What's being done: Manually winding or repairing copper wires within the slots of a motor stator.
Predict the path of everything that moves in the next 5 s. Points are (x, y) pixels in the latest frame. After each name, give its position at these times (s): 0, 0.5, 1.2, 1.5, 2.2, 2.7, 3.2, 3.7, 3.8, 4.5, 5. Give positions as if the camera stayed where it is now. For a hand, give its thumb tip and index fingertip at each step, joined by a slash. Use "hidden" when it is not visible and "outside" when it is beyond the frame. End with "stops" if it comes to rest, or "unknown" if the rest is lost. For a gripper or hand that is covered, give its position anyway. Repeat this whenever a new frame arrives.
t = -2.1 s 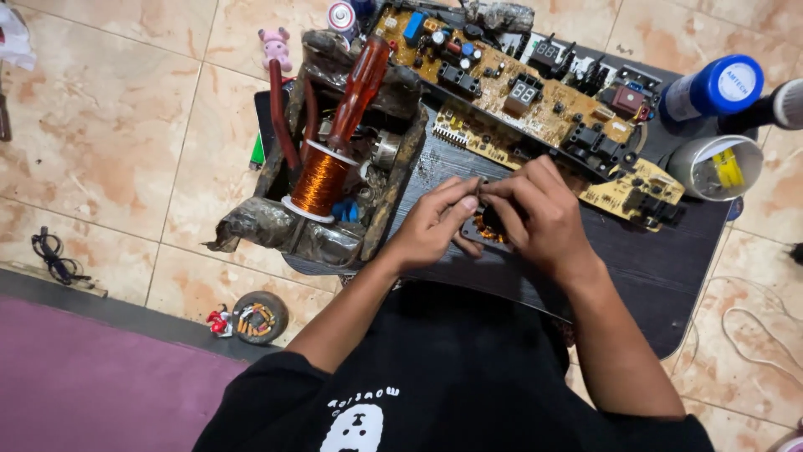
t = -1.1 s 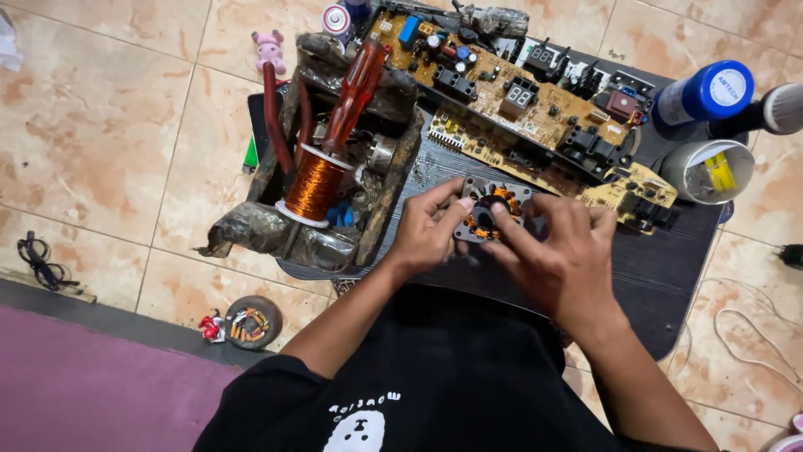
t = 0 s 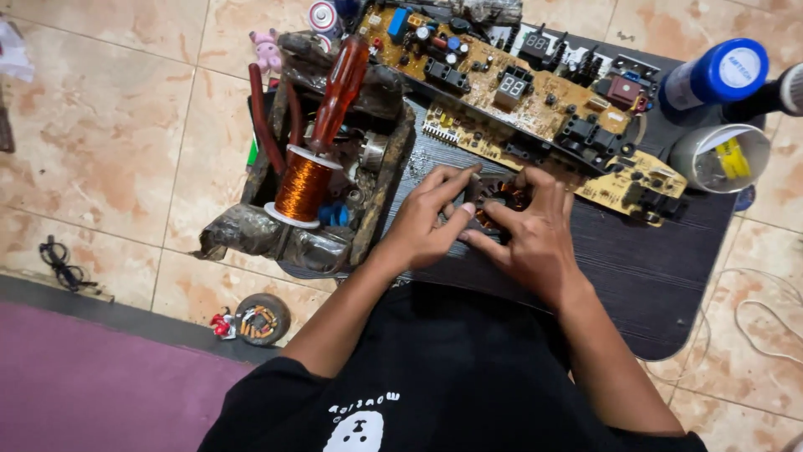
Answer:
motor stator with copper windings: (497, 205) (501, 205) (493, 204) (490, 204) (496, 217) (495, 223) (496, 223) (497, 223) (497, 223) (499, 227) (513, 223)
left hand: (470, 207)/(478, 170) (468, 200)/(476, 167) (467, 198)/(476, 168) (466, 204)/(474, 174) (479, 210)/(478, 188) (481, 214)/(482, 198) (478, 210)/(482, 190) (472, 221)/(480, 194) (473, 219)/(482, 190) (470, 227)/(482, 189) (488, 231)/(489, 185)
right hand: (465, 237)/(487, 212) (492, 240)/(492, 202) (486, 212)/(486, 210) (484, 194)/(483, 192) (490, 185)/(491, 182) (499, 212)/(500, 205) (499, 226)/(495, 217) (474, 238)/(490, 231) (467, 243)/(488, 228) (491, 246)/(493, 224) (490, 245)/(505, 221)

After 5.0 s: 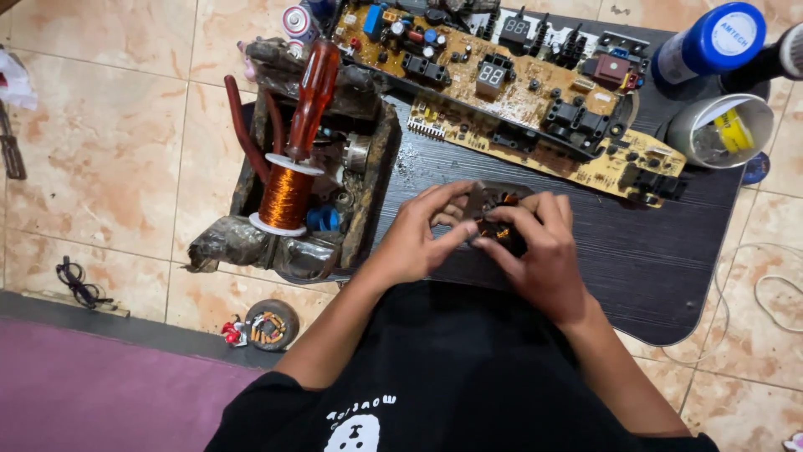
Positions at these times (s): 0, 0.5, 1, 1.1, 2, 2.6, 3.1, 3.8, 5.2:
left hand: (474, 226)/(473, 179) (473, 225)/(472, 183) (470, 230)/(470, 186) (471, 230)/(467, 188) (473, 204)/(473, 177) (463, 216)/(470, 175) (461, 213)/(469, 173) (464, 215)/(469, 175) (465, 206)/(473, 178)
right hand: (478, 240)/(491, 214) (482, 228)/(482, 216) (482, 192)/(482, 185) (477, 193)/(475, 185) (488, 223)/(486, 204) (464, 228)/(484, 216) (482, 231)/(484, 210) (478, 230)/(470, 224) (480, 234)/(483, 210)

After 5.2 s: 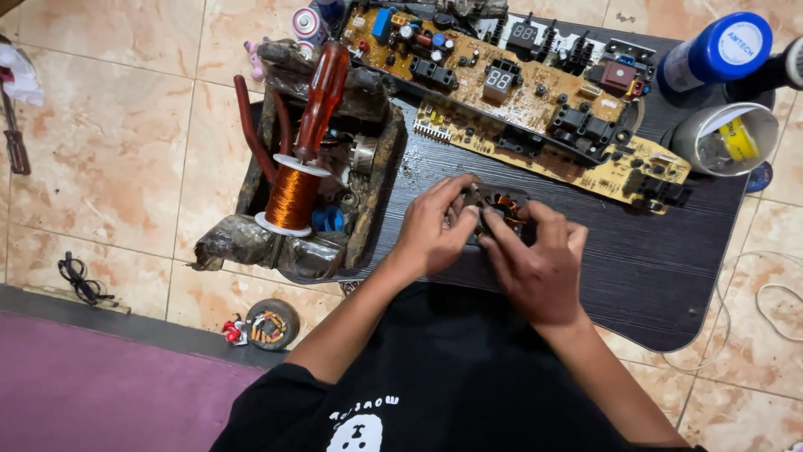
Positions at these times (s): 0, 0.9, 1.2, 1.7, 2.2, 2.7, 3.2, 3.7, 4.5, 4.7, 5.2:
left hand: (472, 209)/(480, 181) (463, 220)/(473, 182) (471, 220)/(479, 180) (470, 220)/(479, 179) (473, 219)/(481, 179) (469, 215)/(472, 179) (471, 221)/(472, 178) (474, 214)/(475, 184) (473, 217)/(479, 184) (474, 227)/(481, 188) (471, 225)/(476, 183)
right hand: (487, 236)/(491, 212) (460, 246)/(482, 223) (487, 241)/(492, 219) (498, 224)/(499, 221) (493, 223)/(492, 221) (484, 219)/(489, 214) (493, 194)/(493, 187) (488, 197)/(484, 194) (477, 243)/(493, 223) (470, 247)/(493, 224) (484, 254)/(491, 220)

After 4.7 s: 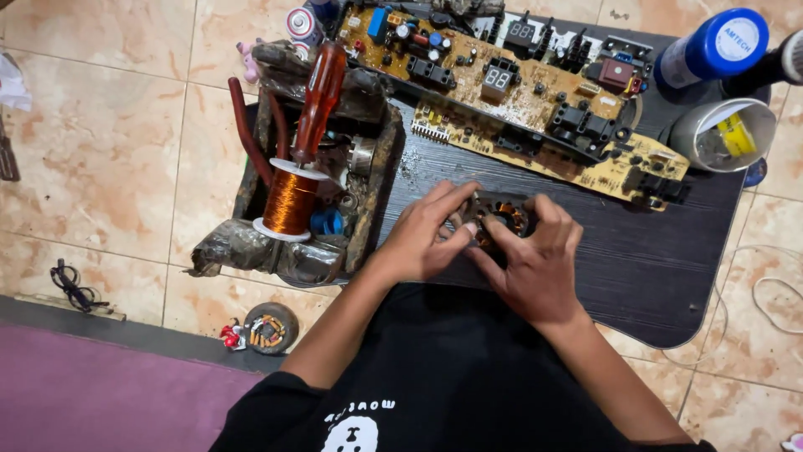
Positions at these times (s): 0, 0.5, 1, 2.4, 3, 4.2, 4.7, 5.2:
right hand: (470, 249)/(493, 225) (484, 255)/(491, 221) (500, 225)/(497, 216) (485, 206)/(483, 203) (499, 228)/(499, 219) (483, 254)/(495, 229) (502, 225)/(501, 223) (490, 218)/(490, 216)

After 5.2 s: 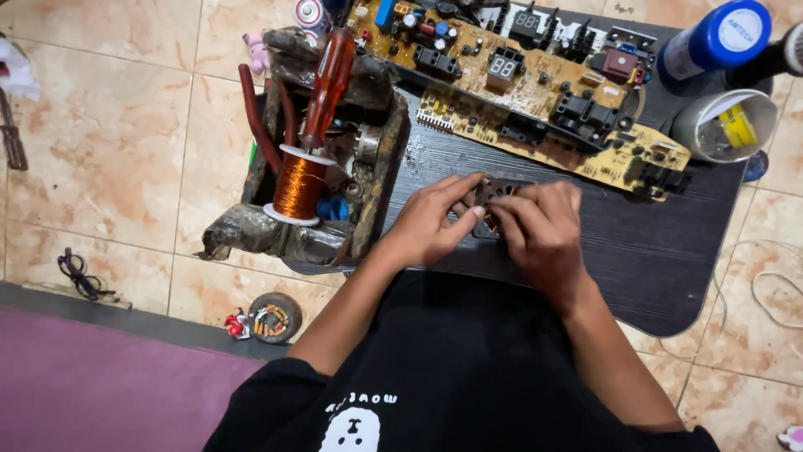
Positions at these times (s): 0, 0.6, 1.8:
right hand: (495, 203)/(495, 201) (498, 192)/(499, 186) (501, 233)/(505, 211)

